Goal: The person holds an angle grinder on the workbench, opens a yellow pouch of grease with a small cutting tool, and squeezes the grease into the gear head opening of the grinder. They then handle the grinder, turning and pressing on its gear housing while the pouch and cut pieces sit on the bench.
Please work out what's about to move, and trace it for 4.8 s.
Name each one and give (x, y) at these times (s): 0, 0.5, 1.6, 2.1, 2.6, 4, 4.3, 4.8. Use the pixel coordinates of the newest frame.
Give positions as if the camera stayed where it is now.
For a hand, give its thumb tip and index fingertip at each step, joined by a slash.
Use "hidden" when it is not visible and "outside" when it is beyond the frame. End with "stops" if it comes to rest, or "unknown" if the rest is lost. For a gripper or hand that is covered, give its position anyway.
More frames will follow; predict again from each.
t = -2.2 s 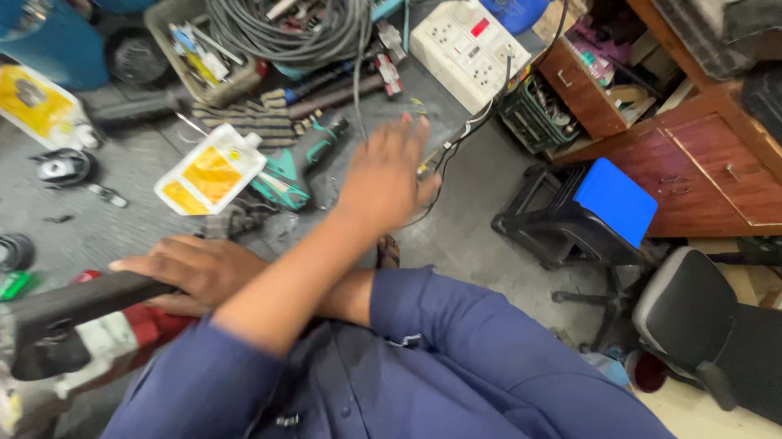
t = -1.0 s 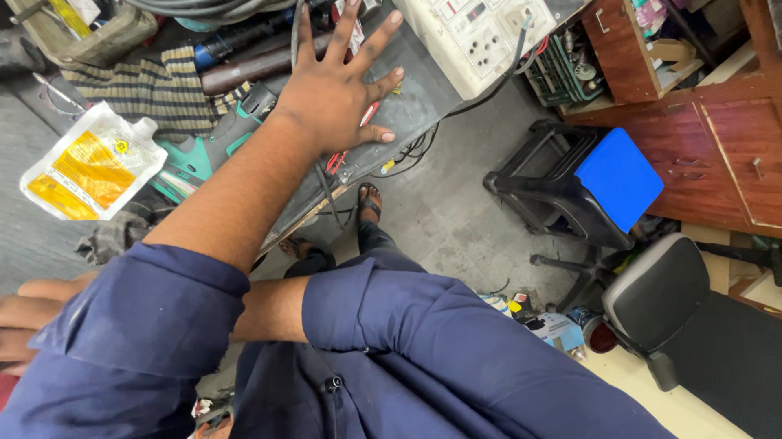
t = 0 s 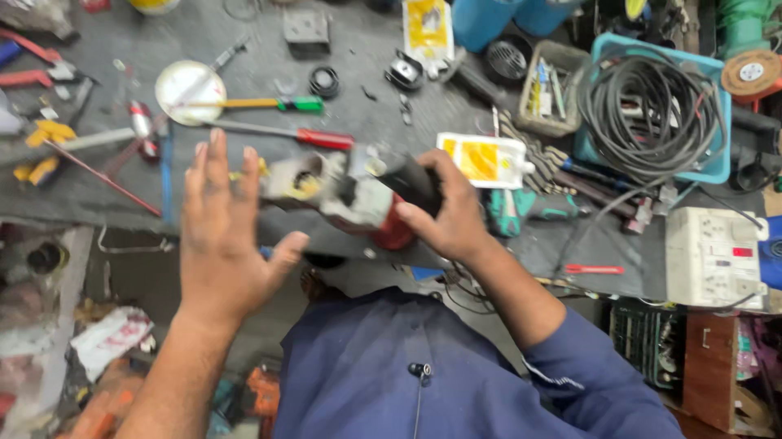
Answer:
red and grey power tool (grinder): (354, 198) (340, 207) (333, 234) (330, 231) (331, 231) (325, 226) stops
left hand: (314, 234)/(264, 152) (265, 283)/(284, 191) (214, 273)/(287, 256) (226, 283)/(284, 244) (237, 292)/(286, 226) (246, 305)/(287, 250) (251, 313)/(298, 248) (231, 245)/(270, 228)
right hand: (400, 208)/(420, 166) (392, 198)/(415, 190) (367, 280)/(393, 250) (369, 276)/(395, 245) (371, 272)/(399, 240) (360, 272)/(390, 235) stops

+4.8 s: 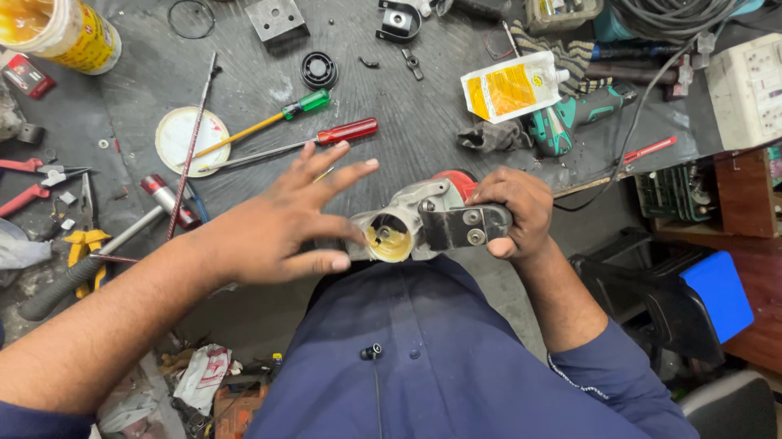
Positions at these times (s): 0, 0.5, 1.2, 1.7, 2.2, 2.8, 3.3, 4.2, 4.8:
red and grey power tool (grinder): (419, 217) (428, 214) (435, 199) (401, 187) (345, 253) (327, 185) (324, 173) (313, 182) (318, 174)
left hand: (341, 273)/(364, 240) (359, 281)/(370, 221) (376, 255)/(322, 218) (483, 182)/(360, 103) (382, 276)/(440, 136) (329, 102)/(332, 51) (277, 217)/(134, 179) (257, 116)/(124, 117) (254, 163)/(158, 141)
right hand: (488, 254)/(481, 198) (481, 239)/(472, 209) (547, 204)/(504, 204) (451, 302)/(452, 255) (246, 345)/(256, 260) (241, 287)/(269, 181) (442, 189)/(457, 130) (411, 73)/(416, 40) outside

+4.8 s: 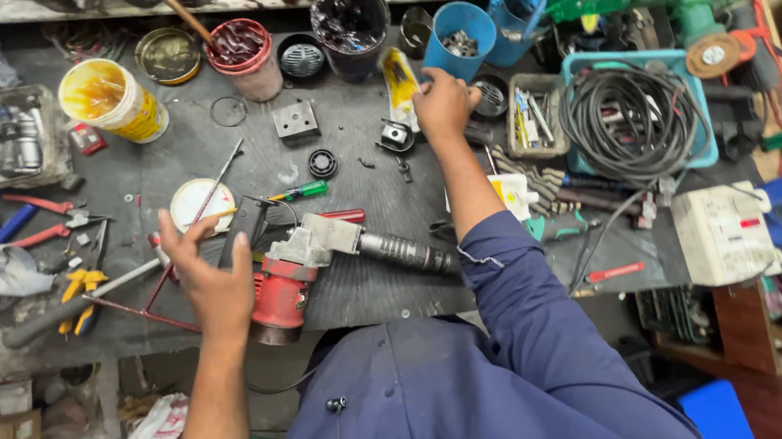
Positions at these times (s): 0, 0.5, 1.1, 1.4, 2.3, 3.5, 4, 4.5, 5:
yellow and white grease pouch with a cut corner: (401, 85) (502, 220) (657, 313) (642, 279) (665, 254) (657, 254) stops
grey cloth rag: (444, 230) (444, 230) (444, 230) (444, 230) (444, 230) (568, 263) (588, 321) (453, 246) (464, 214)
red utility knife: (615, 272) (615, 272) (615, 272) (613, 272) (600, 261) stops
left hand: (243, 242)/(163, 219) (353, 313)/(335, 279) (606, 303)/(637, 264) (598, 280)/(625, 242) (581, 265)/(631, 278) (528, 293)/(554, 251) (557, 361)/(543, 364) (476, 242)/(462, 240) (624, 315)/(645, 298)
right hand: (418, 83)/(421, 65) (492, 250)/(502, 224) (635, 335)/(639, 321) (638, 301)/(638, 297) (647, 305)/(657, 291) (636, 265)/(610, 226) (674, 276)/(641, 317) (577, 315)/(575, 268) (628, 300)/(632, 284)

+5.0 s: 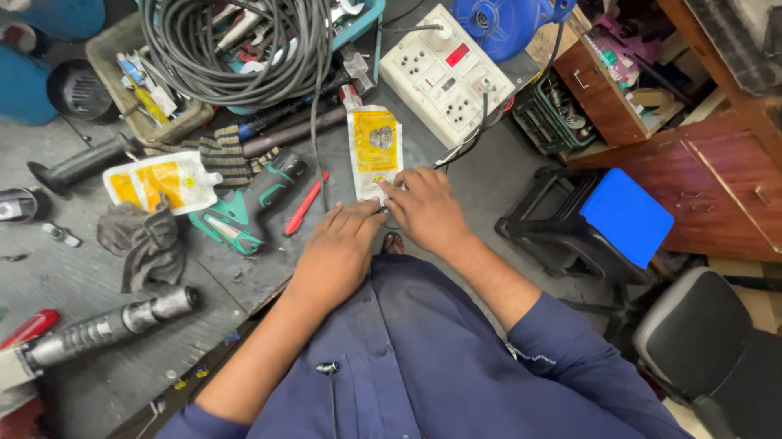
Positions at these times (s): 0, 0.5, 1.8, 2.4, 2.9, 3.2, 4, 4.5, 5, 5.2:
yellow and white grease pouch with a cut corner: (375, 151) (392, 155) (389, 155) (389, 159) (389, 155) (384, 156) (391, 152) stops
left hand: (364, 240)/(373, 211) (370, 196)/(364, 186) (377, 189)/(355, 155) (361, 238)/(368, 209) (372, 232)/(375, 206) (375, 221)/(376, 197) (380, 229)/(394, 193) (386, 226)/(401, 194) (387, 221)/(402, 193) (377, 227)/(389, 198)
right hand: (388, 207)/(382, 189) (391, 192)/(397, 183) (394, 187)/(400, 182) (381, 184)/(401, 184) (376, 190)/(403, 175) (376, 162)/(403, 156) (397, 191)/(432, 191) (390, 168)/(477, 157) (391, 147)/(470, 140) (389, 183)/(439, 167)

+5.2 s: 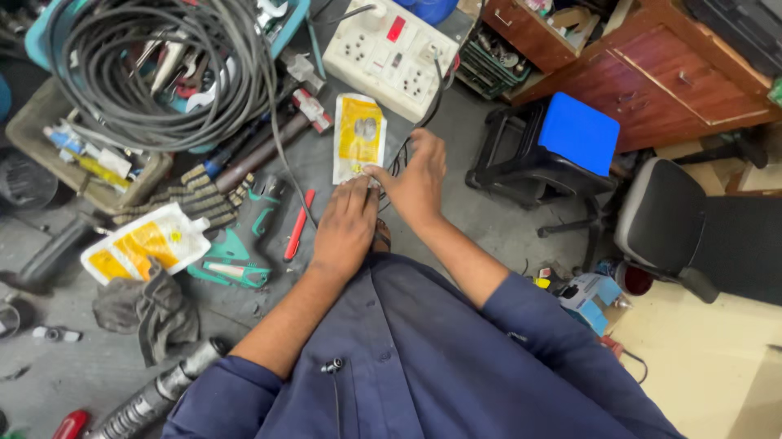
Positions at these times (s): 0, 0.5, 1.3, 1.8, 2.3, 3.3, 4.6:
yellow and white grease pouch with a cut corner: (359, 138) (359, 138) (349, 143) (361, 152) (356, 157) (360, 152) (371, 171)
right hand: (365, 170)/(408, 139) (364, 165)/(382, 153) (340, 144)/(365, 129) (347, 181)/(375, 161) (341, 115)/(366, 108) (354, 118)/(375, 112) (399, 175)/(402, 183)

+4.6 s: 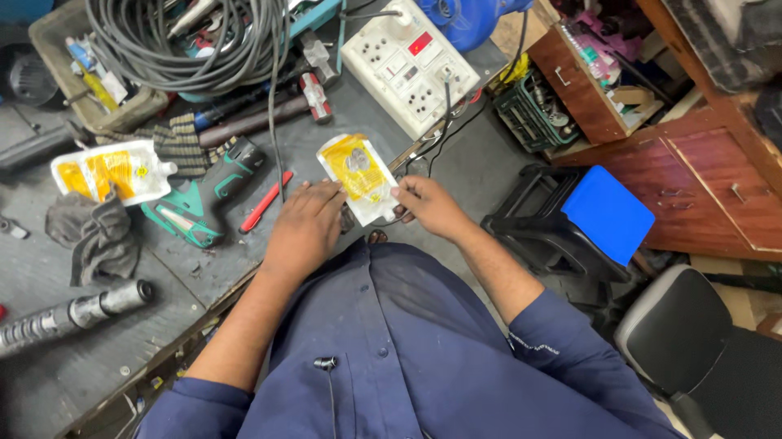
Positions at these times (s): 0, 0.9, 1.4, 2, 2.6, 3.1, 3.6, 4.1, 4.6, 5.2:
yellow and white grease pouch with a cut corner: (359, 177) (362, 177) (364, 181) (368, 184) (368, 188) (367, 187) (370, 185) (375, 186) (374, 183) (361, 200)
left hand: (338, 216)/(340, 191) (339, 225)/(354, 189) (345, 179)/(312, 146) (351, 179)/(311, 144) (362, 176)/(308, 145) (361, 162)/(314, 137) (336, 196)/(313, 139) (344, 187)/(310, 146) (357, 170)/(309, 143) (346, 194)/(312, 138)
right hand: (389, 191)/(390, 200) (365, 203)/(356, 203) (368, 194)/(362, 197) (360, 188)/(351, 209) (354, 191)/(349, 201) (354, 188)/(349, 198) (350, 191)/(350, 207) (348, 192)/(347, 204) (343, 181)/(343, 194) (332, 198)/(327, 216)

